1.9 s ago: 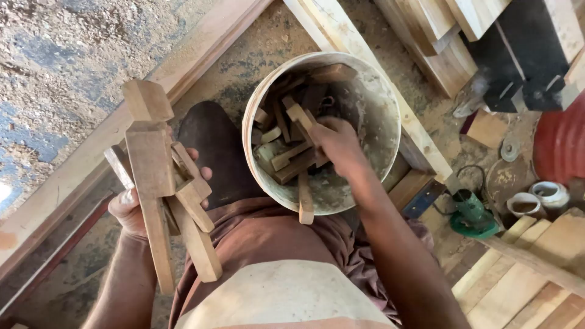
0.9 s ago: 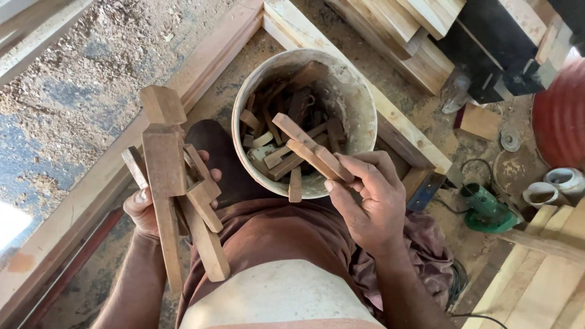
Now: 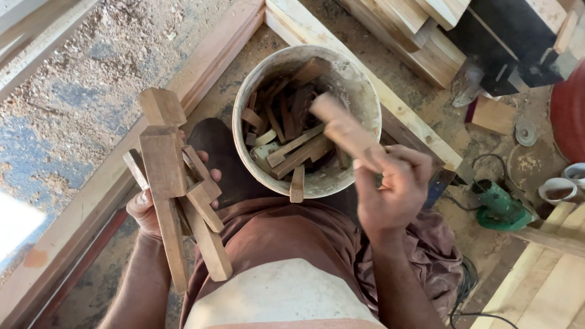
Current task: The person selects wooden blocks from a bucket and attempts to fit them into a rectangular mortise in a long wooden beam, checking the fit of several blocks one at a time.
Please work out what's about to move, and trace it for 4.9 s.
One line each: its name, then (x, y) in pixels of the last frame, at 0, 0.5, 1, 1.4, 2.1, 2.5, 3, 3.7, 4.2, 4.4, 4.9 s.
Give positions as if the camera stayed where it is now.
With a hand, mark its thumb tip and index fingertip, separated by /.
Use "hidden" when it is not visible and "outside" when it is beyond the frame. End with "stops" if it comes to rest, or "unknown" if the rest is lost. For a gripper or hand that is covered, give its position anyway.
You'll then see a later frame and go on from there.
white plastic bucket: (307, 122) (307, 122) (307, 122) (307, 122) (307, 122) (307, 122) (307, 122) (272, 124) (253, 91) (238, 93) (208, 57)
bunch of notched wooden blocks: (175, 185) (165, 170) (162, 172) (151, 173) (158, 179) (165, 182) (249, 167) hidden hidden hidden hidden
reddish notched wooden block: (347, 133) (204, 172) (175, 177) (165, 177) (169, 175) (176, 176) hidden hidden hidden hidden hidden
small pale stepped wooden block: hidden hidden hidden hidden (298, 128) (314, 131) (341, 138) (349, 135) (344, 112) hidden hidden
left hand: (148, 195)/(179, 141) (136, 194)/(180, 136) (123, 193)/(176, 139) (116, 196)/(162, 137) (114, 196)/(160, 142) (117, 191)/(170, 146) (242, 126)/(272, 134) (219, 109)/(213, 90) (207, 47)/(205, 34) (181, 40)/(193, 14) (169, 34)/(169, 20)
right hand: (361, 163)/(376, 158) (217, 210)/(226, 176) (288, 151)/(292, 138) (272, 124)/(282, 124) (308, 129)/(300, 134) (325, 133)/(315, 136) (353, 144)/(340, 141) (327, 143)/(348, 126) (332, 111)/(335, 101) (438, 53)/(439, 42) outside

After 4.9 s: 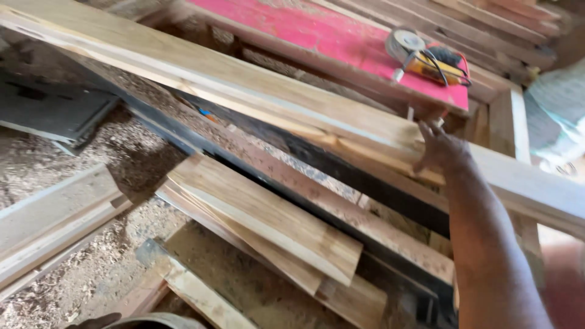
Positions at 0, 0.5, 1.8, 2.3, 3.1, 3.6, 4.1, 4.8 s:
white plastic bucket: (155, 322) (151, 304) outside stops
long wooden beam with mortise: (274, 101) (279, 118) outside outside hidden hidden hidden hidden
left hand: (122, 309)/(132, 293) (95, 310)/(111, 286) outside outside outside outside outside outside
right hand: (415, 173)/(424, 121) (371, 190)/(379, 148) (314, 325)/(302, 318) outside outside outside outside outside

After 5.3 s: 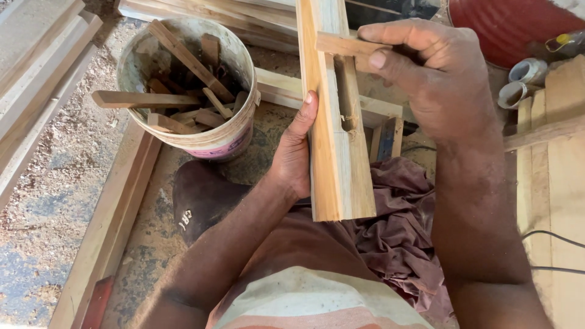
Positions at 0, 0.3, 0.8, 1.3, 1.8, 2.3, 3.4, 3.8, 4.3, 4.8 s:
long wooden beam with mortise: (334, 110) (333, 115) (326, 124) (328, 123) (327, 122) (311, 120) (315, 109) (303, 72) (292, 68) (292, 68)
small pale stepped wooden block: (352, 48) (348, 68) (339, 66) (341, 66) (341, 65) (340, 68) (354, 153) (311, 167) (232, 210) (231, 206)
left hand: (306, 99)/(346, 105) (305, 101)/(345, 106) (296, 99)/(338, 104) (297, 100)/(339, 103) (297, 101)/(337, 103) (290, 101)/(328, 108) (299, 164)/(312, 165) (275, 180)/(276, 152) (237, 198)/(246, 194) (232, 193)/(243, 187)
right hand: (373, 57)/(369, 31) (374, 78)/(371, 56) (365, 72)/(359, 58) (365, 71)/(358, 53) (362, 71)/(358, 54) (374, 75)/(359, 47) (370, 166)/(363, 147) (319, 174)/(316, 160) (212, 132)/(201, 122) (218, 106)/(210, 91)

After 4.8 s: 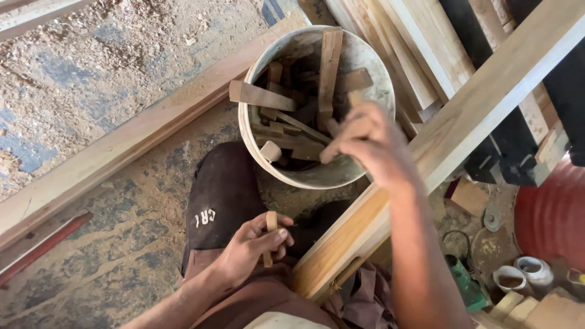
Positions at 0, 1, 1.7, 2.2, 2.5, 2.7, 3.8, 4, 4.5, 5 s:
small pale stepped wooden block: (271, 238) (339, 235) (360, 209) (365, 212) (366, 209) (371, 204) (268, 219) (279, 228) (293, 245) (278, 244)
dark brown notched wooden block: (346, 137) (311, 247) (306, 266) (304, 269) (311, 242) (315, 238) (261, 248) (254, 250) (252, 261) (250, 273)
reddish brown stepped wooden block: hidden (354, 303) (353, 266) (366, 273) (364, 267) (373, 260) (287, 222) (299, 227) (299, 240) (300, 253)
left hand: (284, 231)/(291, 224) (315, 233)/(340, 199) (307, 242)/(347, 200) (308, 242)/(349, 202) (326, 217)/(325, 187) (320, 208)/(317, 181) (282, 200)/(304, 191) (292, 208)/(315, 213) (292, 279)/(325, 257) (293, 267)/(315, 233)
right hand: (339, 144)/(343, 122) (368, 270)/(375, 237) (385, 230)/(366, 211) (391, 245)/(373, 221) (382, 236)/(372, 217) (398, 230)/(384, 213) (352, 151)/(344, 142) (316, 117)/(308, 110) (293, 124)/(302, 125) (421, 229)/(435, 196)

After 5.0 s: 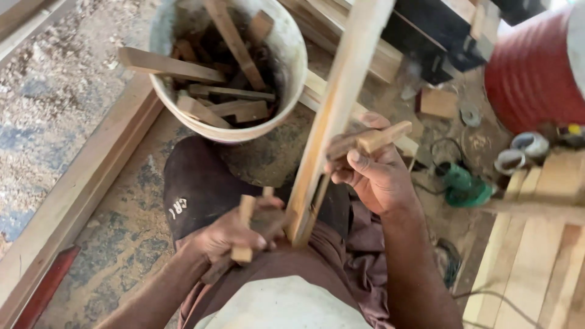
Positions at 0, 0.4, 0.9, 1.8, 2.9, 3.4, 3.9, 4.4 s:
long wooden beam with mortise: (338, 110) (338, 110) (370, 159) (398, 178) (356, 127) (356, 127) (371, 168) (400, 188)
small pale stepped wooden block: (244, 228) (260, 199) (298, 217) (315, 227) (264, 202) (275, 197) (295, 204) (316, 215)
dark brown notched wooden block: (224, 265) (244, 227) (277, 251) (293, 268) (257, 232) (260, 225) (279, 238) (298, 258)
reddish brown stepped wooden block: (270, 228) (274, 206) (306, 232) (327, 244) (274, 211) (282, 211) (303, 221) (328, 230)
tan stepped block with rounded tip: (370, 141) (397, 179) (403, 175) (431, 149) (352, 151) (369, 155) (385, 124) (422, 133)
left hand: (263, 243)/(281, 205) (277, 200)/(283, 188) (312, 232)/(327, 185) (332, 246)/(350, 187) (278, 204)/(278, 173) (288, 205)/(294, 174) (310, 219)/(320, 169) (335, 236)/(346, 169)
right hand: (357, 154)/(360, 115) (441, 186)/(406, 179) (413, 195)/(405, 177) (454, 171)/(439, 152) (371, 151)/(357, 135) (374, 158)/(374, 144) (399, 128)/(399, 118) (441, 135)/(443, 124)

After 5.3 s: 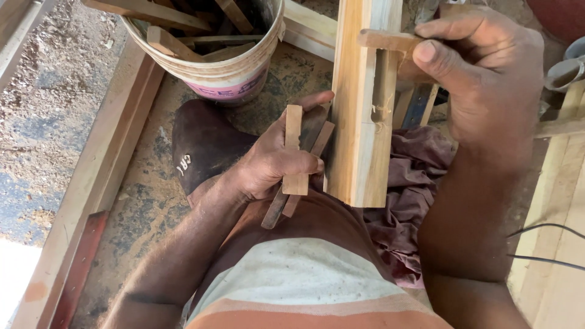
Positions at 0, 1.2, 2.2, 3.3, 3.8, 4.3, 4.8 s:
long wooden beam with mortise: (364, 102) (360, 115) outside stops
small pale stepped wooden block: (294, 151) (295, 150) (292, 156) (210, 171) (213, 170) (218, 169) (220, 166)
dark brown notched wooden block: (280, 196) (281, 201) (279, 187) (216, 195) (217, 196) (219, 196) (223, 195)
reddish brown stepped wooden block: (311, 164) (311, 163) (298, 168) (221, 171) (223, 170) (228, 172) (232, 170)
tan stepped block with rounded tip: (395, 48) (388, 51) (347, 105) (229, 162) (232, 161) (236, 161) (238, 159)
left hand: (314, 168)/(326, 95) (315, 168)/(324, 92) (303, 163)/(313, 127) (217, 165)/(213, 137) (220, 165)/(218, 135) (221, 162)/(226, 135) (226, 160)/(226, 132)
right hand: (420, 46)/(428, 33) (420, 67)/(417, 56) (361, 104)/(361, 97) (202, 36)/(184, 15) (264, 54)/(243, 50) (206, 63)/(199, 65) (217, 78)/(212, 78)

